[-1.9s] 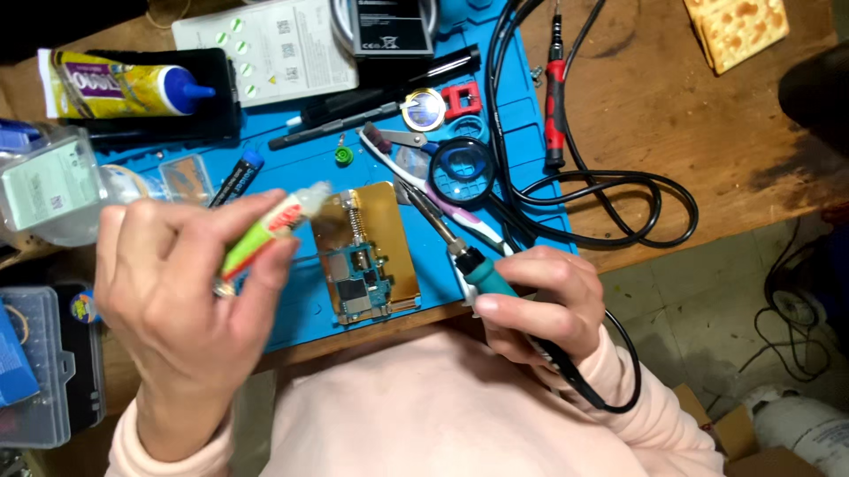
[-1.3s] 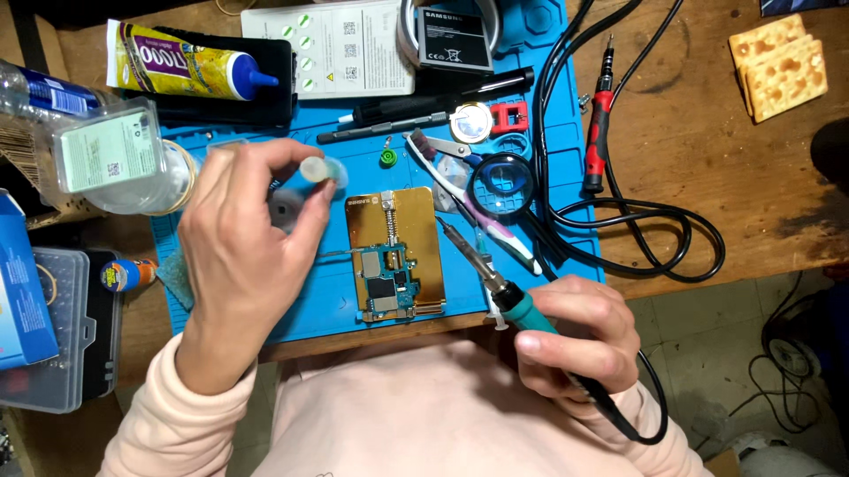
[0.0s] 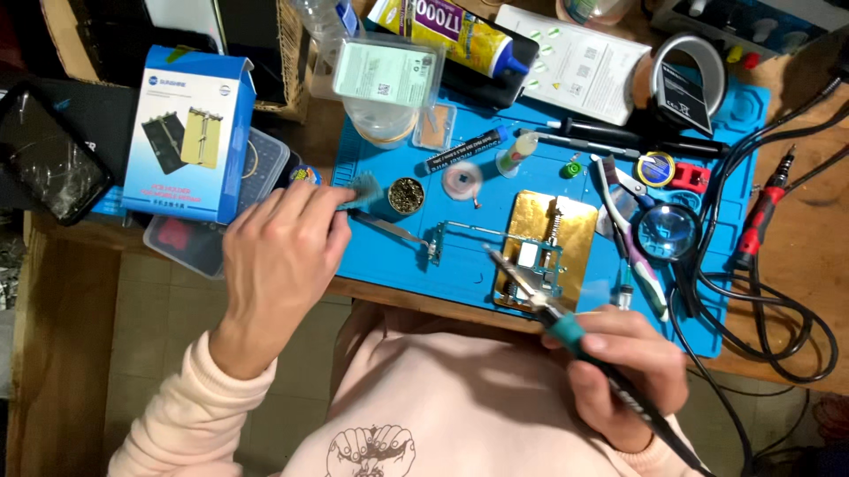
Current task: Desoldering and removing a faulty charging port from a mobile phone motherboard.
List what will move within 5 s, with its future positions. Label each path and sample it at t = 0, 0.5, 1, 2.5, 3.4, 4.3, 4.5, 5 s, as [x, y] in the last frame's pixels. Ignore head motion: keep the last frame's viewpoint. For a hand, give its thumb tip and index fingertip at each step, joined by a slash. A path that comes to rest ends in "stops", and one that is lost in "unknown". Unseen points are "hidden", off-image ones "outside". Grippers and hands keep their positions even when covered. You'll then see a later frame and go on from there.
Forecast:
soldering iron with teal grip: [570, 334] [468, 298] [469, 291] [500, 317] [534, 339] [577, 351] [626, 342] [769, 327]
blue cleaning sponge: [362, 192] [400, 232] [422, 240] [447, 264] [425, 244] [303, 201] [318, 215] [329, 233]
left hand: [329, 205]/[347, 199] [371, 244]/[393, 232] [402, 248]/[419, 227] [418, 286]/[422, 246] [407, 270]/[431, 264] [302, 226]/[322, 195] [327, 238]/[260, 166] [318, 252]/[299, 193]
right hand: [584, 366]/[595, 341] [481, 329]/[485, 313] [477, 319]/[485, 306] [499, 344]/[501, 340] [525, 363]/[552, 368] [570, 378]/[600, 385] [665, 376]/[674, 359] [789, 355]/[740, 340]

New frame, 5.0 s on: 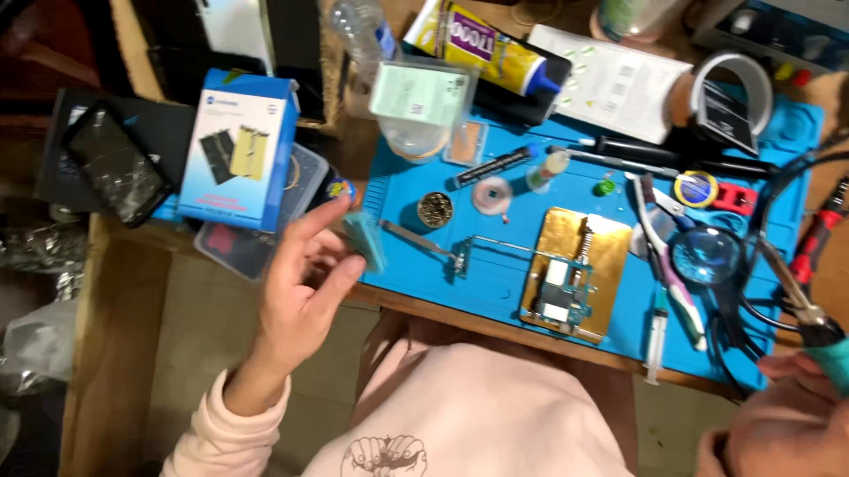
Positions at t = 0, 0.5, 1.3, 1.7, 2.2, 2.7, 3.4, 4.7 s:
soldering iron with teal grip: [830, 358] [823, 370] [805, 400] [797, 417] [833, 371] [803, 380] [734, 289] [776, 410]
blue cleaning sponge: [366, 241] [375, 262] [388, 191] stops
left hand: [355, 259]/[340, 202] [367, 277]/[379, 289] [404, 211]/[385, 190] [408, 215]/[395, 192] [418, 229]/[412, 217] [482, 292]/[473, 276] [456, 278]/[455, 268] [369, 247]/[367, 254]
right hand: outside/[797, 369] [786, 357]/[772, 358] [800, 423]/[846, 424] [808, 453]/[804, 454] outside [838, 416]/[805, 375] [737, 284]/[766, 296] [750, 361]/[764, 371]

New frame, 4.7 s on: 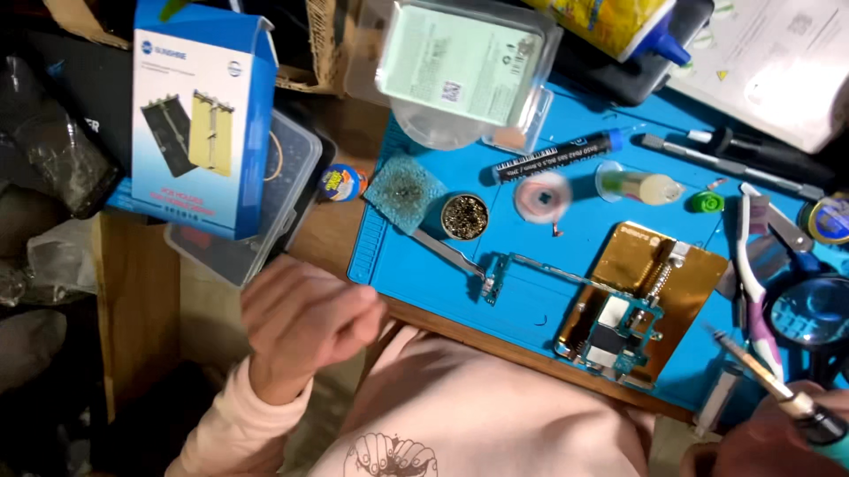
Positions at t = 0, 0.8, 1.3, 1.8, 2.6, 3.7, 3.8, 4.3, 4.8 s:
soldering iron with teal grip: [830, 450] outside outside outside outside outside outside outside outside
translucent flux tube with green label: [637, 186] [637, 186] [619, 217] [551, 288] [518, 282] [588, 358] [591, 358] [592, 353] [598, 348]
small syringe with needle: [718, 397] [718, 397] [718, 397] [718, 397] [732, 398] [738, 437] [736, 434] stops
left hand: [382, 307]/[380, 300] [604, 237]/[604, 193] [683, 258]/[695, 235] [582, 338]/[614, 298] [573, 336]/[583, 273] [623, 374]/[632, 345] [628, 375]/[633, 346] [642, 369]/[634, 341] [654, 369]/[636, 336]
right hand: [815, 393]/[828, 406] outside outside outside [700, 428]/[765, 468] outside outside outside outside

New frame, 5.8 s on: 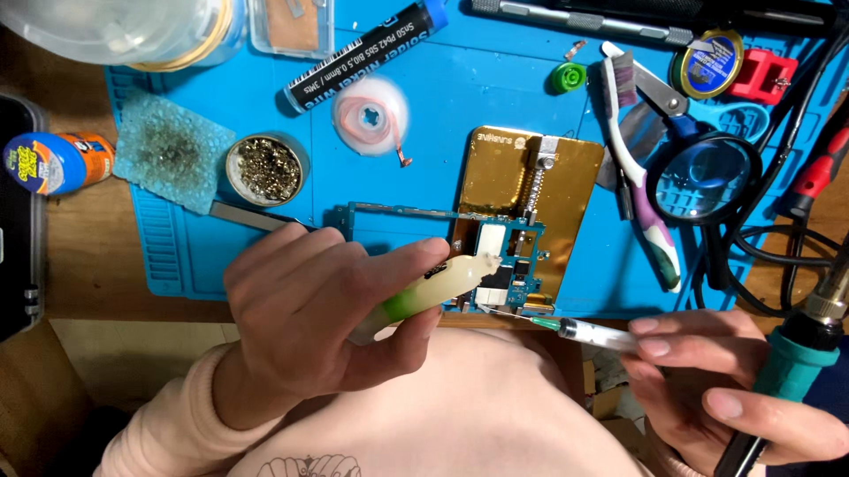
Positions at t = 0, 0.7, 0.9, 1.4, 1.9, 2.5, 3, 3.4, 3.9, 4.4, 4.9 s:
soldering iron with teal grip: [791, 371] [801, 369] [789, 361] [783, 361] [784, 363] [768, 358] [770, 353] [764, 356] [783, 372] [760, 361] [760, 361]
right hand: [638, 380]/[717, 390] [645, 349]/[669, 362] [643, 375]/[714, 378] [645, 396]/[702, 385] [646, 379]/[695, 385] [634, 382]/[680, 384] [635, 381]/[693, 377] [635, 379]/[685, 380] [685, 430]/[678, 375] [631, 392]/[683, 384] [630, 390]/[687, 388]

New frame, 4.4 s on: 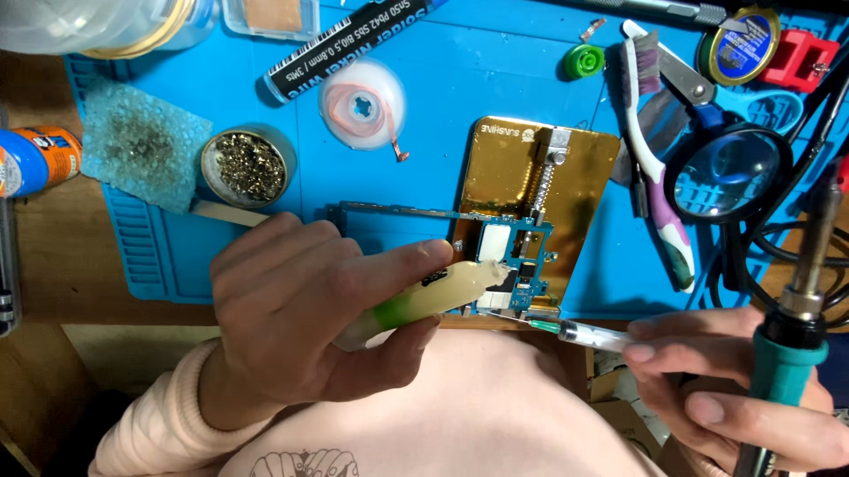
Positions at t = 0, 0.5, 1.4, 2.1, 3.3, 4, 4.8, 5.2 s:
soldering iron with teal grip: [783, 371] [783, 371] [784, 364] [795, 372] [783, 369] outside outside outside
translucent flux tube with green label: [421, 301] [421, 301] [419, 302] [420, 305] [417, 304] [448, 240] [509, 96] [507, 129]
small syringe with needle: [594, 337] [597, 338] [594, 332] [601, 342] [592, 343] [699, 306] [673, 258] [673, 258]
left hand: [436, 314]/[437, 246] [439, 313]/[439, 244] [436, 315]/[436, 245] [433, 318]/[437, 247] [433, 318]/[435, 247] [490, 290]/[489, 217] [551, 136]/[541, 75] [536, 171]/[572, 121]
right hand: [640, 396]/[698, 393] [639, 395]/[703, 399] [645, 382]/[699, 390] [653, 392]/[664, 366] [662, 428]/[671, 381] [781, 393]/outside outside outside

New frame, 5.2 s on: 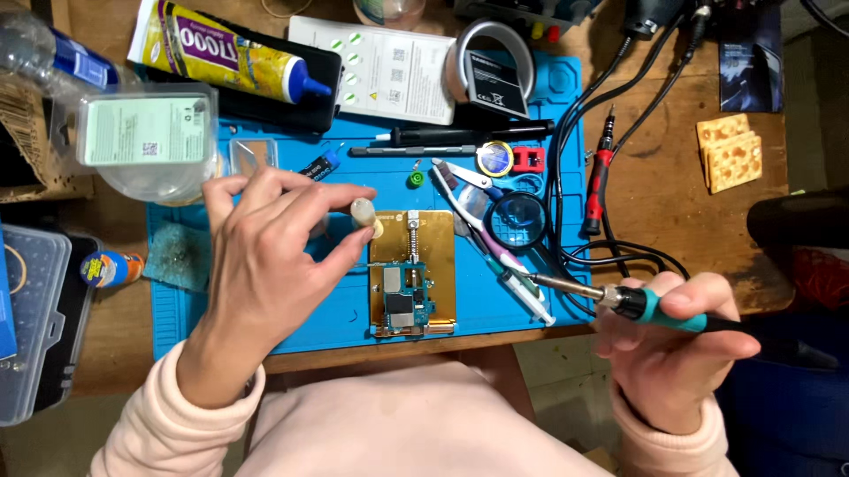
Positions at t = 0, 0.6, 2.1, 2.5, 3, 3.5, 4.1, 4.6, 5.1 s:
soldering iron with teal grip: [663, 311] [632, 261] [494, 272] [503, 278] [505, 283] [508, 287] [509, 292] [511, 295] [516, 298]
left hand: [369, 224]/[366, 196] [348, 222]/[348, 196] [312, 321]/[328, 312] [313, 323]/[329, 315] [317, 321]/[330, 314] [319, 323]/[331, 314] [324, 323]/[332, 316] stops
right hand: [747, 343]/[669, 309] [634, 296]/[635, 252] [497, 271]/[507, 252] [506, 277]/[517, 259] [508, 285]/[521, 268] [513, 290]/[523, 271] [515, 295]/[526, 274] [515, 300]/[528, 279] [522, 304]/[533, 282]

